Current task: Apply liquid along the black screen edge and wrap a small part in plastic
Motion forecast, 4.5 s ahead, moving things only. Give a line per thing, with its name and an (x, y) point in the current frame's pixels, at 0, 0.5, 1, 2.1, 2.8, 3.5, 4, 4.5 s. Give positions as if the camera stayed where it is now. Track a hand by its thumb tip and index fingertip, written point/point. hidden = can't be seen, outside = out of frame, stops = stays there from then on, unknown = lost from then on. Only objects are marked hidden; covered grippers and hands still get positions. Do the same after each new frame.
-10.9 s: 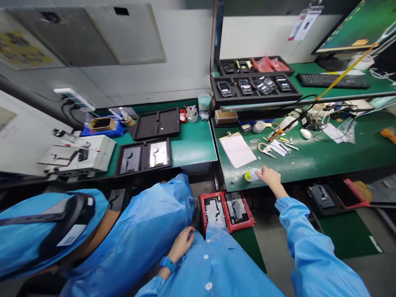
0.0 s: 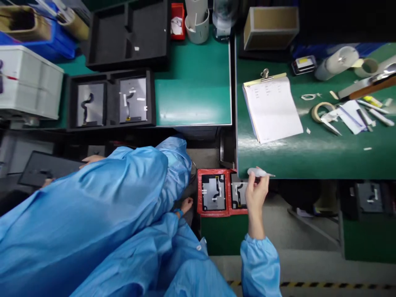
small translucent squeeze bottle: (259, 172) (225, 286) outside outside outside outside outside outside
left hand: (198, 197)/(195, 199) (206, 254)/(206, 253) outside outside outside outside unknown
right hand: (252, 174)/(252, 171) (221, 285)/(219, 266) outside outside unknown

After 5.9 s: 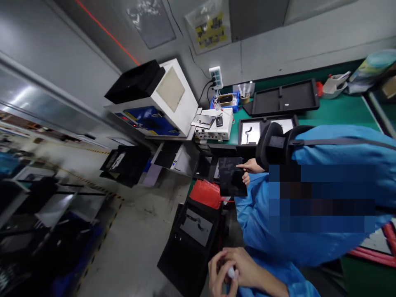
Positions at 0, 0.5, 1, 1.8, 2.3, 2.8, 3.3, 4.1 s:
small translucent squeeze bottle: (231, 273) (231, 252) (231, 244) (229, 235) (235, 256) outside outside outside
left hand: (229, 270)/(233, 262) (231, 245)/(234, 244) (230, 237)/(234, 242) (230, 234)/(233, 238) (238, 250)/(238, 250) outside outside outside
right hand: (222, 280)/(225, 276) (224, 256)/(223, 255) unknown

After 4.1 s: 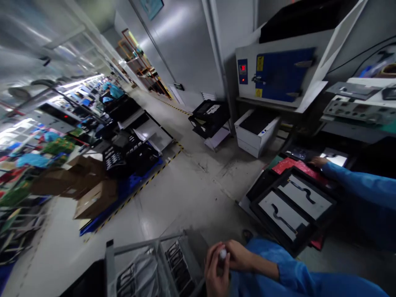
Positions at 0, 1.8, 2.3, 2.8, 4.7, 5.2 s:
small translucent squeeze bottle: (223, 255) (227, 114) (234, 112) (240, 123) hidden hidden
white cabinet drawer: (247, 142) hidden hidden hidden (239, 147) (240, 146)
left hand: (224, 255)/(224, 247) (228, 111)/(229, 117) (235, 108)/(235, 115) (244, 122)/(243, 122) (226, 141)/(225, 142) (229, 145)/(232, 143)

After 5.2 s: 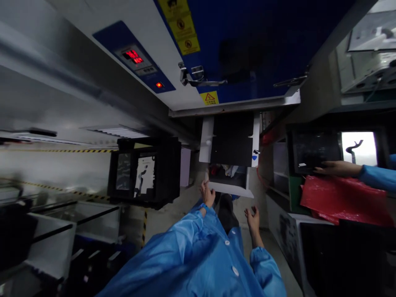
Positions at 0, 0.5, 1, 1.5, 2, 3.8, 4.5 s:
left hand: (211, 190)/(212, 182) (227, 180)/(233, 173) (214, 173)/(215, 166) (218, 176)/(226, 171) (223, 174)/(222, 167) unknown
right hand: (245, 206)/(249, 202) (237, 224)/(237, 224) (220, 218)/(220, 218) (225, 220)/(224, 221) (223, 219)/(223, 220) (238, 215)/(237, 216) (240, 212)/(239, 215)

